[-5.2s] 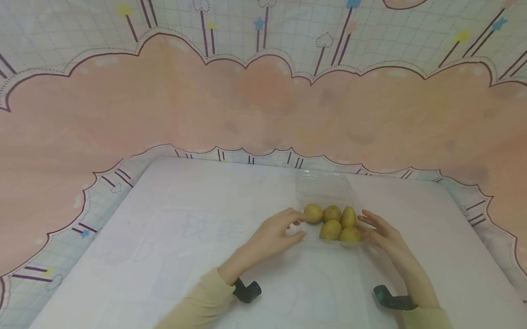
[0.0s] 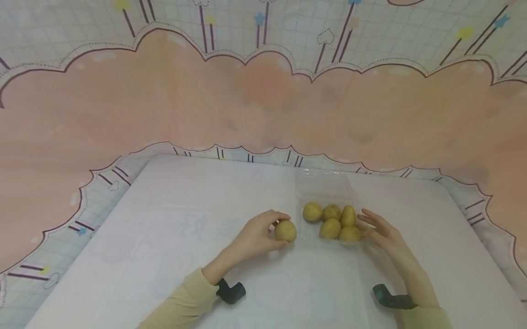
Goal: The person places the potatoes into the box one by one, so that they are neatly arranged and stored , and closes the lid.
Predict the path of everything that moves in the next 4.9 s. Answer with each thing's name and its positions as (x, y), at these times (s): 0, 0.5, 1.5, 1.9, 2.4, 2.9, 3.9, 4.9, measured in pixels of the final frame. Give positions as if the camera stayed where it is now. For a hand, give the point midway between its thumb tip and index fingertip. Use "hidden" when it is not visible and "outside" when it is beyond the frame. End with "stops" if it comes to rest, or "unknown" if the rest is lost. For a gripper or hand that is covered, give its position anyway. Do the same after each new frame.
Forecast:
round yellow potato: (285, 232) (290, 228) (308, 217) (313, 217) (315, 220) (314, 222) (310, 228) (311, 228)
left hand: (283, 231) (288, 228) (305, 216) (310, 217) (312, 219) (312, 221) (309, 222) (296, 206)

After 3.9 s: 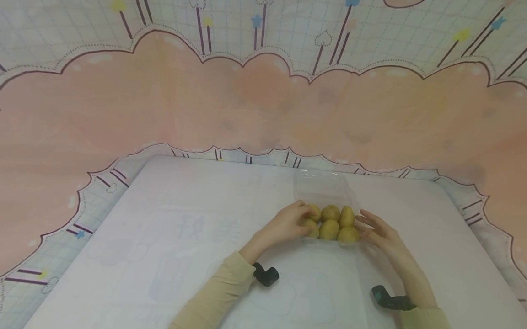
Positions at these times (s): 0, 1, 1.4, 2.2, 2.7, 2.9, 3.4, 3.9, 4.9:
left hand: (307, 223) (295, 207) (288, 203) (287, 191) (289, 190) (289, 189) (291, 185) (291, 183) (292, 180)
right hand: (356, 221) (361, 216) (364, 209) (352, 193) (350, 194) (349, 194) (350, 190) (353, 189) (358, 187)

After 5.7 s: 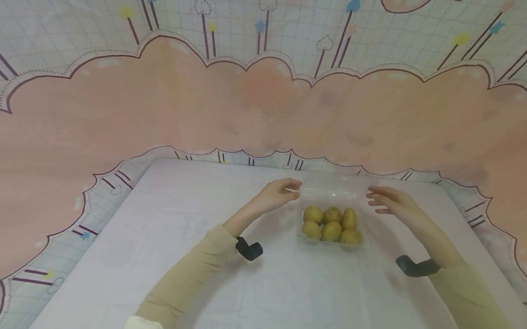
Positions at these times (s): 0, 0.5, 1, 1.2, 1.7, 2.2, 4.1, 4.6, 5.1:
clear plastic clamshell box: (333, 209) (333, 213) (334, 216) (334, 216) (334, 217) (334, 219) stops
left hand: (295, 189) (295, 193) (295, 199) (295, 201) (296, 203) (298, 210) (301, 238) stops
right hand: (365, 190) (369, 194) (374, 201) (375, 204) (379, 210) (375, 217) (362, 240) (361, 241) unknown

